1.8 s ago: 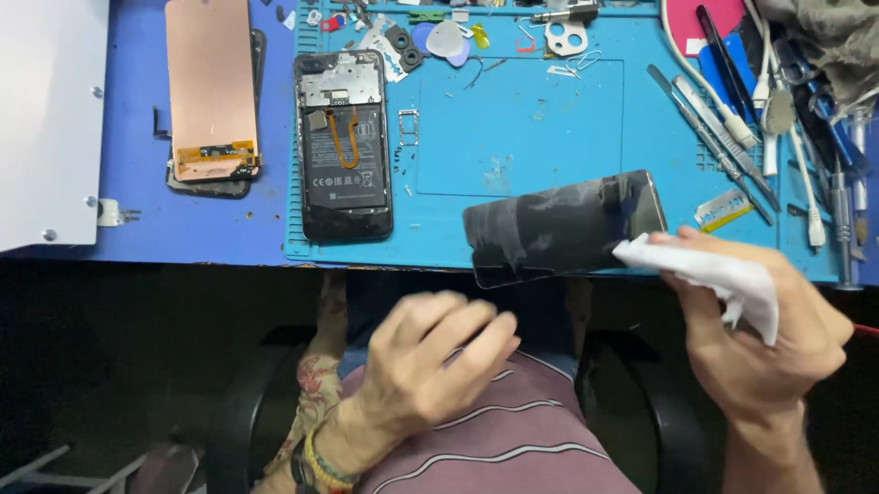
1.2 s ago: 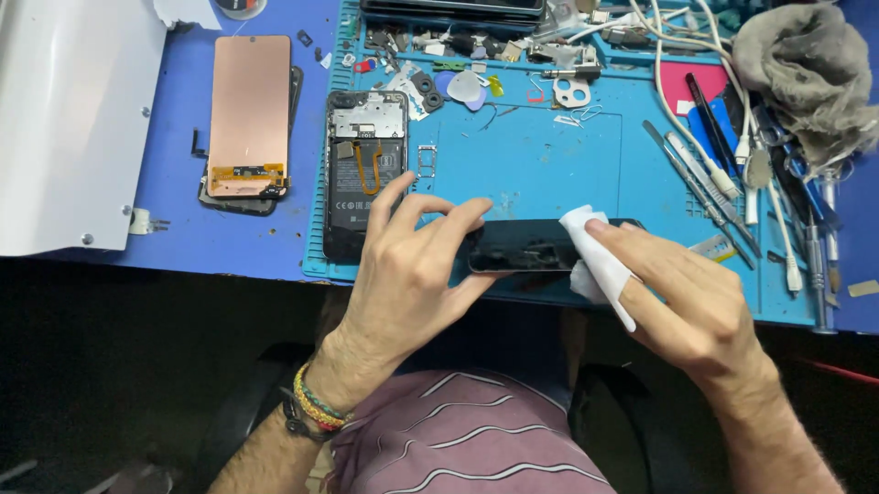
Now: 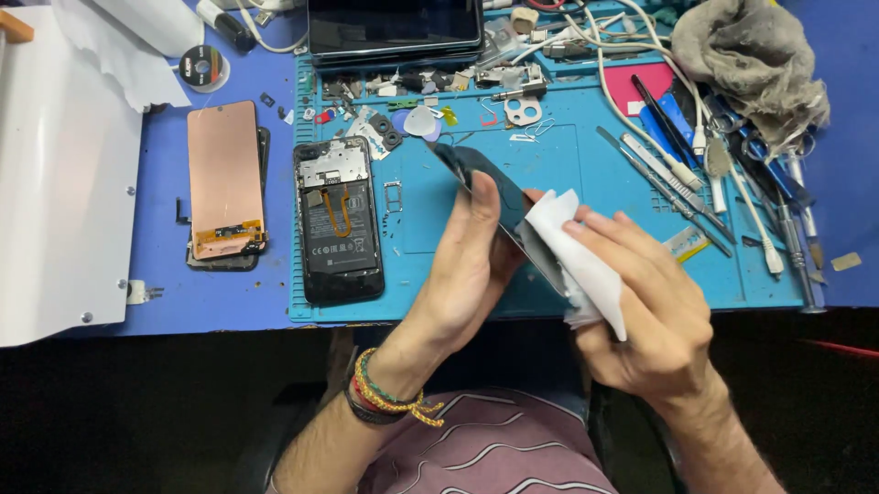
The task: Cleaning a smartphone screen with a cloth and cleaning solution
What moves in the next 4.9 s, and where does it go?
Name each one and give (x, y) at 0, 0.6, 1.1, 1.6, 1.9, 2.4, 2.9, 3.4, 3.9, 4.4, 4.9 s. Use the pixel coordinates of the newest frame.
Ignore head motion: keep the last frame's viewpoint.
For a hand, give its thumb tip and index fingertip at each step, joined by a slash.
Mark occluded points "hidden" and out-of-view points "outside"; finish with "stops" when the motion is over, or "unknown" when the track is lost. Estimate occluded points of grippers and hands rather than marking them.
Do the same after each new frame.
black smartphone screen: (519, 224) (549, 203) (477, 227) (467, 228) (437, 217) (429, 217) (431, 241) (438, 264) (450, 248) (444, 265) (441, 266)
white cleaning cloth: (574, 261) (593, 243) (625, 234) (482, 250) (453, 247) (441, 223) (441, 201) (447, 161) (444, 108) (419, 118) (414, 151)
left hand: (483, 184)/(530, 185) (494, 247)/(568, 209) (420, 182)/(520, 182) (425, 201)/(471, 134) (391, 190)/(446, 120) (385, 201)/(484, 148) (384, 215)/(472, 154) (387, 212)/(453, 158) (398, 258)/(407, 196) (399, 206)/(437, 162) (361, 200)/(428, 132)
right hand: (586, 294)/(583, 244) (582, 274)/(595, 231) (635, 257)/(630, 234) (477, 385)/(481, 262) (453, 422)/(462, 243) (411, 396)/(436, 215) (401, 363)/(439, 210) (375, 355)/(425, 212) (389, 323)/(410, 158) (392, 347)/(414, 192) (377, 363)/(394, 200)

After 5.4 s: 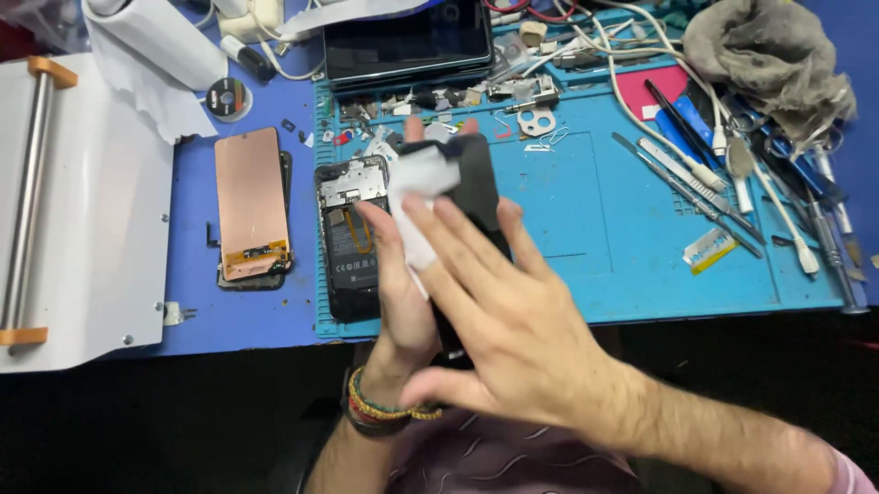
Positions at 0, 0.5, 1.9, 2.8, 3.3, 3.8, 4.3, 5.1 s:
black smartphone screen: (463, 250) (425, 235) (417, 246) (441, 241) (438, 235) (442, 237) (426, 242) (460, 249)
white cleaning cloth: (418, 200) (429, 214) (430, 146) (466, 115) (471, 133) (467, 136) (496, 213) (477, 193)
left hand: (368, 206)/(411, 134) (363, 242)/(351, 206) (348, 241)/(386, 186) (397, 261)/(388, 223) (378, 250)/(377, 217) (406, 266)/(393, 250) (353, 219)/(441, 154) (389, 246)/(450, 188)
right hand: (399, 401)/(414, 238) (410, 373)/(430, 226) (384, 343)/(415, 198) (403, 282)/(445, 160) (417, 286)/(452, 165) (422, 286)/(448, 176) (489, 254)/(491, 247) (500, 209)/(474, 202)

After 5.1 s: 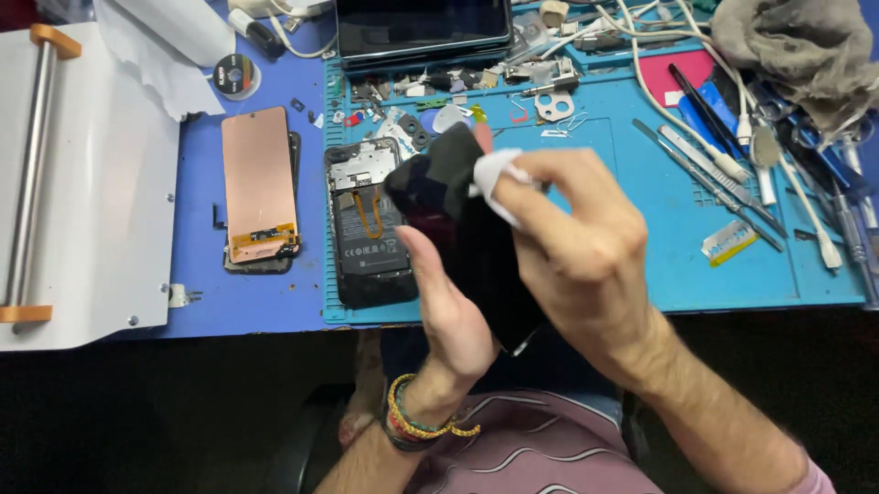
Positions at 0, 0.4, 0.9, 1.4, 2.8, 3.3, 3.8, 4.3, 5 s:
black smartphone screen: (475, 240) (487, 242) (500, 276) (500, 276) (492, 270) (517, 280) (511, 283) (511, 277) (502, 272)
white cleaning cloth: (497, 181) (521, 160) (539, 155) (548, 152) (559, 151) (550, 165) (576, 170) (571, 164) (603, 157)
left hand: (404, 234)/(466, 178) (415, 246)/(432, 199) (440, 251)/(501, 225) (437, 226)/(529, 199) (438, 224)/(512, 168) (461, 225)/(538, 197) (462, 229)/(540, 193) (459, 222)/(535, 179) (443, 220)/(518, 165)
right hand: (520, 199)/(494, 190) (514, 173)/(505, 158) (559, 151)/(519, 155) (555, 175)/(534, 176) (578, 169)/(563, 171) (570, 186)/(555, 185) (588, 186)/(573, 188) (577, 171)/(560, 181) (613, 167)/(596, 179)

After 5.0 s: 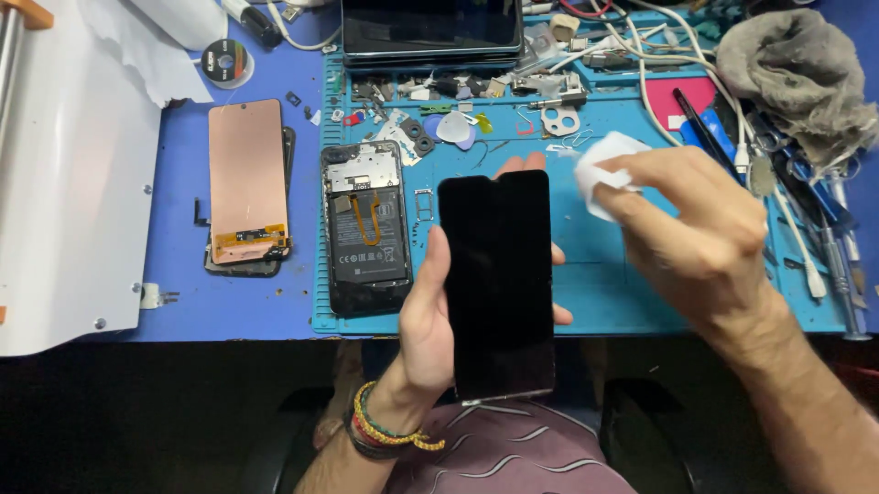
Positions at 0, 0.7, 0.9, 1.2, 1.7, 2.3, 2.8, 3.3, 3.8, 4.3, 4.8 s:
black smartphone screen: (499, 285) (509, 289) (507, 290) (522, 289) (520, 295) (518, 293) (532, 295) (516, 291) (522, 283) (514, 288) (499, 272)
white cleaning cloth: (607, 172) (556, 175) (561, 162) (555, 174) (570, 168) (560, 173) (543, 172) (485, 181) (492, 160) (479, 198) (458, 160)
left hand: (440, 230)/(517, 173) (452, 221)/(520, 173) (461, 226)/(543, 218) (471, 227)/(563, 239) (475, 229)/(569, 239) (477, 229)/(567, 241) (483, 229)/(565, 245) (480, 228)/(560, 235) (412, 220)/(515, 169) (389, 227)/(497, 165) (379, 232)/(460, 158)
right hand: (617, 183)/(598, 194) (553, 211)/(559, 212) (565, 207)/(564, 204) (564, 214)/(567, 217) (578, 220)/(586, 220) (566, 217)/(569, 218) (551, 215)/(552, 210) (541, 247)/(518, 225) (530, 261)/(481, 219) (478, 342)/(474, 244) (456, 352)/(453, 211)

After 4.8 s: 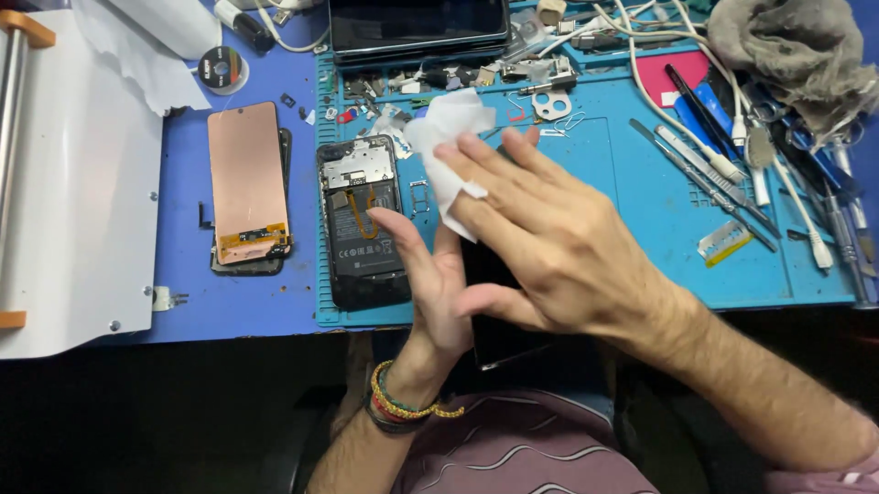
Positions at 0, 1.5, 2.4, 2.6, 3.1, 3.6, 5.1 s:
black smartphone screen: (497, 261) (499, 234) (492, 248) (494, 249) (495, 243) (488, 242) (496, 258)
white cleaning cloth: (449, 151) (460, 205) (496, 188) (500, 194) (496, 206) (490, 215) (590, 132)
left hand: (378, 226)/(456, 152) (389, 243)/(399, 111) (412, 256)/(419, 99) (418, 259)/(422, 99) (426, 253)/(422, 102) (421, 260)/(410, 107) (386, 222)/(412, 111)
right hand: (454, 337)/(448, 202) (475, 228)/(463, 221) (520, 204)/(482, 191) (521, 206)/(482, 191) (513, 218)/(484, 205) (513, 224)/(484, 215) (576, 150)/(556, 136)

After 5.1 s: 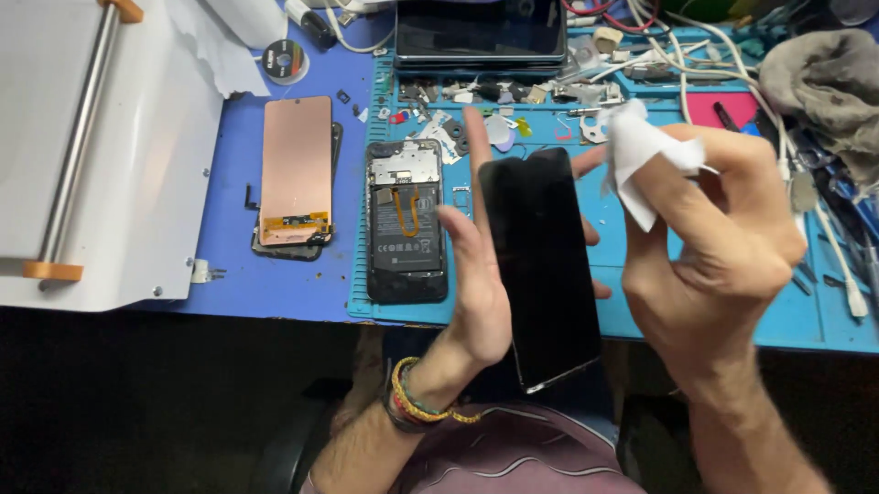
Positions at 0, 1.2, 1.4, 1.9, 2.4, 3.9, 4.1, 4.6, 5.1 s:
black smartphone screen: (541, 269) (558, 300) (564, 306) (556, 306) (555, 307) (568, 315) (562, 315) (570, 315) (559, 317)
white cleaning cloth: (646, 158) (641, 202) (650, 212) (648, 221) (636, 218) (641, 231) (646, 233) (641, 231) (592, 245)
left hand: (448, 222)/(469, 120) (538, 215)/(623, 257) (559, 212)/(656, 266) (565, 217)/(634, 314) (566, 220)/(645, 287) (580, 230)/(639, 321) (580, 229)/(652, 284) (580, 233)/(634, 321) (571, 226)/(629, 325)
right hand: (629, 174)/(613, 158) (611, 207)/(597, 204) (617, 221)/(608, 220) (623, 222)/(600, 223) (605, 214)/(591, 207) (618, 217)/(602, 218) (629, 218)/(607, 218) (617, 215)/(598, 219) (603, 198)/(583, 221)

